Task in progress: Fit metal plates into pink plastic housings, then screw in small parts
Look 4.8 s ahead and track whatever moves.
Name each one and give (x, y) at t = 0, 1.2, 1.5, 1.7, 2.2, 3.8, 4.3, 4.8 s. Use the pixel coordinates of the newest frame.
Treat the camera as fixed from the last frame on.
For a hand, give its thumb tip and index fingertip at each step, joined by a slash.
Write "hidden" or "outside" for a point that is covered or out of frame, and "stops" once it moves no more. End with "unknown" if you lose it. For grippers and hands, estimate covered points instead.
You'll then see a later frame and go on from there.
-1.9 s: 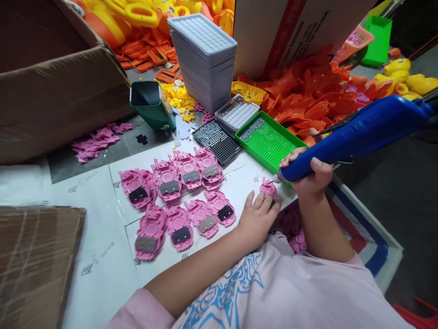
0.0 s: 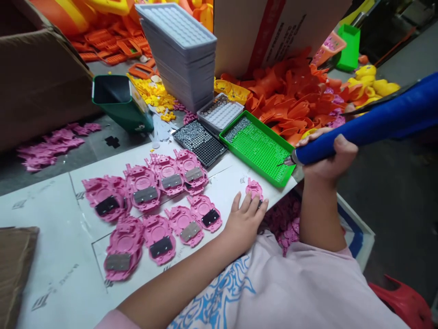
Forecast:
blue electric screwdriver: (370, 126) (341, 105) (362, 118) (344, 131) (331, 135) hidden (345, 107) (338, 106)
pink housing with gray plate: (191, 169) (191, 169) (191, 169) (191, 169) (191, 169) (188, 168) (205, 167) (244, 194)
left hand: (259, 220)/(267, 202) (259, 221)/(266, 202) (260, 222)/(267, 202) (260, 223)/(267, 202) (260, 221)/(267, 202) (219, 189)/(209, 171) (222, 186)/(220, 173) (255, 217)/(255, 201)
right hand: (335, 136)/(323, 136) (314, 119)/(311, 123) (328, 135)/(310, 141) (308, 158)/(298, 153) (296, 162)/(289, 153) unknown

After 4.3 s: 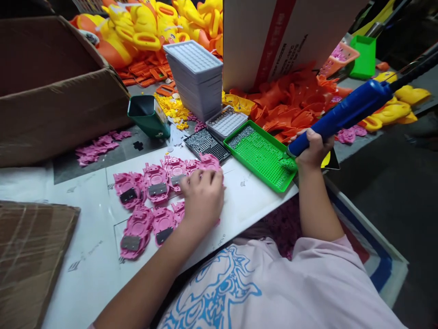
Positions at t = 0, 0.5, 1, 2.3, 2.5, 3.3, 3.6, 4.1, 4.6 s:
blue electric screwdriver: (340, 115) (334, 114) (347, 118) (344, 116) (331, 131) (299, 153) (289, 160) (351, 128) (335, 117)
pink housing with gray plate: (209, 168) (245, 196) (245, 198) (248, 202) (248, 203) (247, 201) (248, 202) (247, 198) (246, 193)
left hand: (221, 186)/(221, 174) (253, 219)/(254, 204) (250, 218)/(254, 208) (252, 227)/(255, 215) (252, 226)/(256, 215) (252, 224)/(257, 214) (253, 223)/(257, 215) (253, 219)/(257, 212) (254, 213)/(257, 202)
right hand: (310, 129)/(312, 131) (307, 131)/(309, 130) (319, 133)/(317, 131) (317, 131)/(316, 130) (307, 152)/(298, 147) unknown

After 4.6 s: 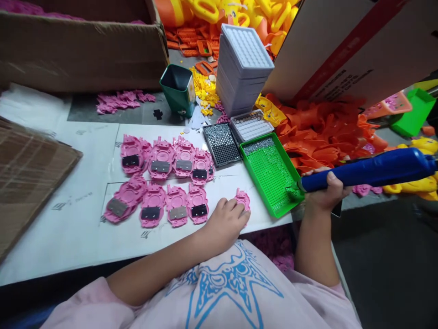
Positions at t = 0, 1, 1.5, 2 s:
blue electric screwdriver: (366, 171) (342, 178) (326, 183) (315, 177)

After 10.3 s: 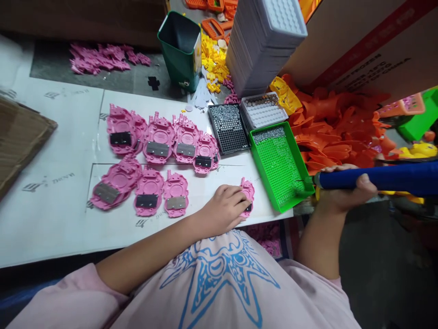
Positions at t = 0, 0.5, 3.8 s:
blue electric screwdriver: (383, 178) (356, 183) hidden
pink housing with gray-brown plate: (176, 196) (176, 196) (233, 218)
pink housing with black plate: (148, 194) (148, 194) (230, 196)
left hand: (244, 217)/(250, 205) (243, 217)/(251, 204) (228, 215)/(236, 210)
right hand: (368, 180)/(352, 172) (326, 191)/(331, 168) unknown

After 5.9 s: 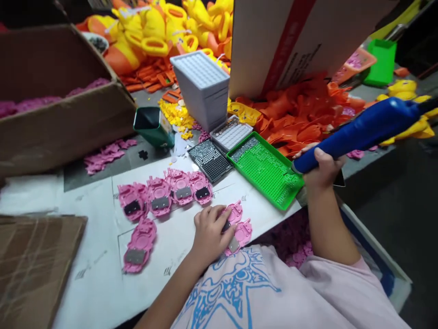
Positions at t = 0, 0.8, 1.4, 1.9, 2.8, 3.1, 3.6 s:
blue electric screwdriver: (356, 134) (339, 137) (356, 131) (339, 134) (358, 129) (327, 160) (290, 174)
right hand: (317, 151)/(315, 150) (309, 149)/(308, 150) (320, 147)/(316, 149) (309, 146)/(312, 145) (321, 149)/(320, 147) (295, 179)/(290, 164) (259, 200)/(253, 188)

